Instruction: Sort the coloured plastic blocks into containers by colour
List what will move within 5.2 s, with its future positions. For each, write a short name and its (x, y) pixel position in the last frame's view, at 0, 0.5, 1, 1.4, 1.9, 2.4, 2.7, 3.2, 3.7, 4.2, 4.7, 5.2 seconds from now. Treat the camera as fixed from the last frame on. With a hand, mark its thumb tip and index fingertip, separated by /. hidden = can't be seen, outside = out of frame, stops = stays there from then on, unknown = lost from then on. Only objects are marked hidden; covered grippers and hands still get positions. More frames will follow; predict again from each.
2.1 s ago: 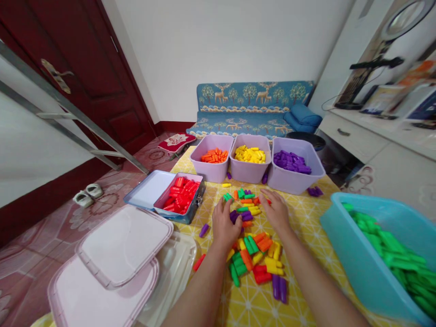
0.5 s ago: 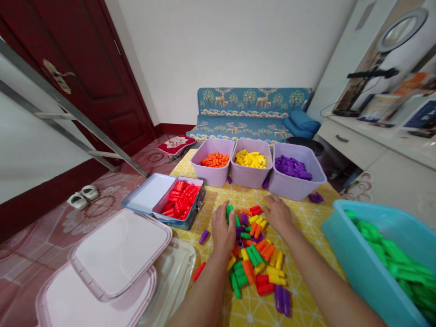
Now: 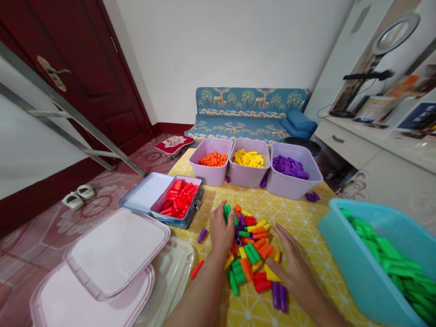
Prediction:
small bunch of purple blocks: hidden hidden hidden hidden hidden hidden (249, 229) (253, 222) (306, 199) (384, 237) stops
joined purple blocks: (312, 196) (312, 196) (312, 196) (312, 196) (312, 196) (312, 196) (312, 196) (312, 196) (312, 196) (312, 196) (300, 202) (292, 205)
left hand: (231, 210)/(226, 202) (231, 213)/(229, 203) (233, 210)/(237, 211) (232, 210)/(236, 221) (233, 211)/(237, 222) (234, 210)/(239, 217) (239, 216)/(240, 212) (231, 222)/(236, 209) (250, 235)/(250, 215) (245, 226)/(243, 211) (245, 225)/(243, 212) (243, 216)/(242, 209)
right hand: (266, 256)/(271, 228) (250, 237)/(252, 213) (243, 231)/(245, 210) (239, 243)/(241, 214) (252, 226)/(249, 216) (250, 230)/(248, 218) (249, 233)/(249, 224) (256, 223)/(258, 218) (305, 206)/(304, 199) (318, 210)/(313, 198) (302, 196)/(312, 187) (287, 204)/(288, 201)

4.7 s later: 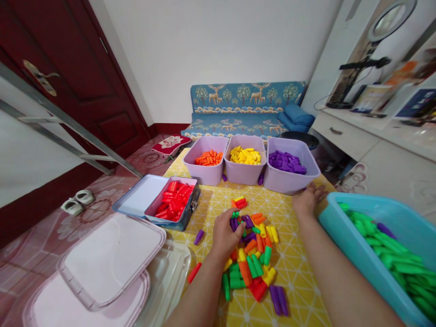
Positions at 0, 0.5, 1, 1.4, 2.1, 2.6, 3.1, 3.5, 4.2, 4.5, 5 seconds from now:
pile of mixed coloured blocks: (251, 253) (250, 254) (245, 255) (244, 251) (243, 239) (244, 244) (243, 246) (244, 247) (245, 258) (248, 263) (249, 264)
joined purple blocks: (299, 198) (291, 202) hidden hidden hidden hidden hidden hidden hidden hidden hidden
left hand: (243, 224)/(240, 211) (239, 216)/(239, 209) (226, 210)/(230, 207) (229, 211)/(232, 213) (213, 205)/(232, 198) (215, 205)/(231, 200) (223, 207)/(234, 205) (213, 205)/(232, 198) (221, 209)/(234, 201) (245, 220)/(240, 204) (235, 212)/(228, 204)
right hand: (300, 192)/(311, 183) (285, 200)/(286, 198) (246, 222)/(239, 212) (249, 272)/(260, 234) (269, 211)/(255, 202) (275, 210)/(259, 211) (267, 212)/(250, 209) (274, 211)/(250, 205) (238, 237)/(235, 213) (252, 217)/(251, 210) (256, 216)/(252, 216)

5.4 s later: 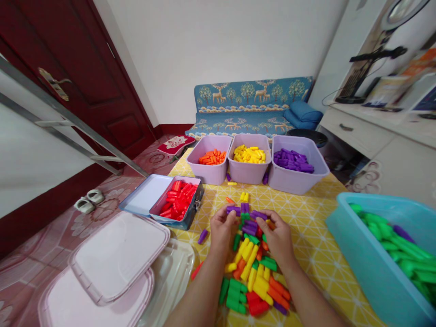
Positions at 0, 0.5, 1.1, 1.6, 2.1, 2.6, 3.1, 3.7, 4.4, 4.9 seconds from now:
small bunch of purple blocks: (258, 216) (248, 222) (271, 206) (265, 210) (276, 188) hidden hidden hidden hidden hidden
small bunch of purple blocks: (233, 211) (240, 217) (249, 224) (236, 214) (232, 214) (240, 209) (247, 213) (250, 216) (249, 213) (295, 161)
left hand: (237, 212)/(235, 205) (242, 214)/(241, 208) (255, 231)/(255, 213) (241, 215)/(242, 208) (225, 205)/(230, 206) (243, 214)/(238, 203) (251, 220)/(247, 208) (248, 220)/(247, 207) (246, 217)/(245, 206) (238, 214)/(243, 211)
right hand: (258, 216)/(258, 214) (248, 225)/(246, 218) (275, 208)/(274, 203) (265, 213)/(266, 204) (274, 193)/(274, 183) (254, 209)/(254, 204) (249, 219)/(251, 209) (249, 220)/(252, 214) (250, 219)/(249, 218) (293, 175)/(291, 173)

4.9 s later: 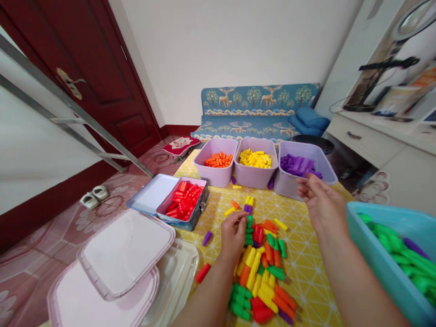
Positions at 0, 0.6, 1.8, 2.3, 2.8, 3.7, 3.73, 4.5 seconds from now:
small bunch of yellow blocks: (249, 201) (239, 215) (231, 216) (235, 215) (241, 218) (238, 226) (238, 226) (246, 228)
left hand: (244, 218)/(249, 215) (236, 227)/(241, 208) (236, 216)/(237, 210) (231, 217)/(232, 202) (239, 224)/(245, 206) (224, 212)/(238, 201) (223, 212)/(238, 201) (219, 211)/(232, 208)
right hand: (302, 182)/(299, 179) (247, 217)/(236, 211) (278, 229)/(277, 222) (242, 230)/(240, 214) (244, 223)/(243, 218) (240, 235)/(235, 214) (239, 235)/(235, 215) (249, 233)/(242, 220)

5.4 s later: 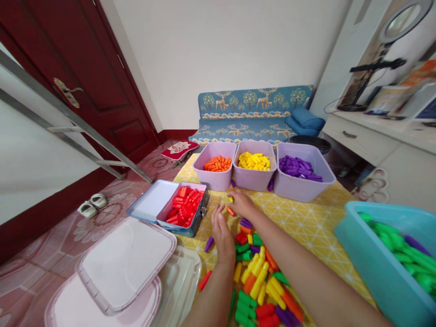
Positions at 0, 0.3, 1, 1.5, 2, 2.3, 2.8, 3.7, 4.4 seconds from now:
pile of mixed coloured blocks: (256, 276) (258, 277) (250, 253) (251, 252) (253, 256) (253, 256) (251, 258) (256, 265) (256, 265)
small bunch of green blocks: hidden hidden hidden hidden hidden (245, 241) (243, 244) (254, 225) (256, 226)
left hand: (220, 213)/(224, 206) (232, 214)/(238, 213) (242, 218)/(247, 216) (240, 216)/(246, 210) (242, 217)/(249, 215) (242, 218)/(251, 215) (234, 215)/(248, 215) (255, 226)/(253, 217) (250, 222)/(252, 216)
right hand: (230, 205)/(226, 198) (243, 229)/(235, 227) (256, 252)/(254, 222) (256, 237)/(254, 214) (258, 233)/(253, 218) (259, 234)/(253, 219) (245, 256)/(245, 228) (256, 231)/(257, 218) (259, 230)/(260, 214)

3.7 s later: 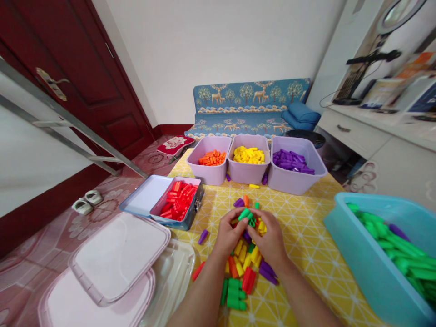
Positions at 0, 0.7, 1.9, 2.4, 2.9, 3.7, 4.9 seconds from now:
small bunch of green blocks: hidden hidden (245, 216) (250, 220) (428, 210) hidden hidden
small bunch of yellow blocks: hidden hidden (259, 234) (259, 234) (259, 234) (252, 227) (251, 220)
left hand: (247, 218)/(246, 209) (242, 215)/(245, 208) (237, 211)/(242, 210) (247, 217)/(246, 216) (241, 214)/(244, 214) (242, 216)/(245, 215) (245, 220)/(242, 209)
right hand: (248, 223)/(250, 210) (252, 221)/(253, 207) (370, 202)/(345, 192) (249, 226)/(245, 219) (420, 215)/(387, 200) (254, 241)/(247, 215) (250, 228)/(248, 207)

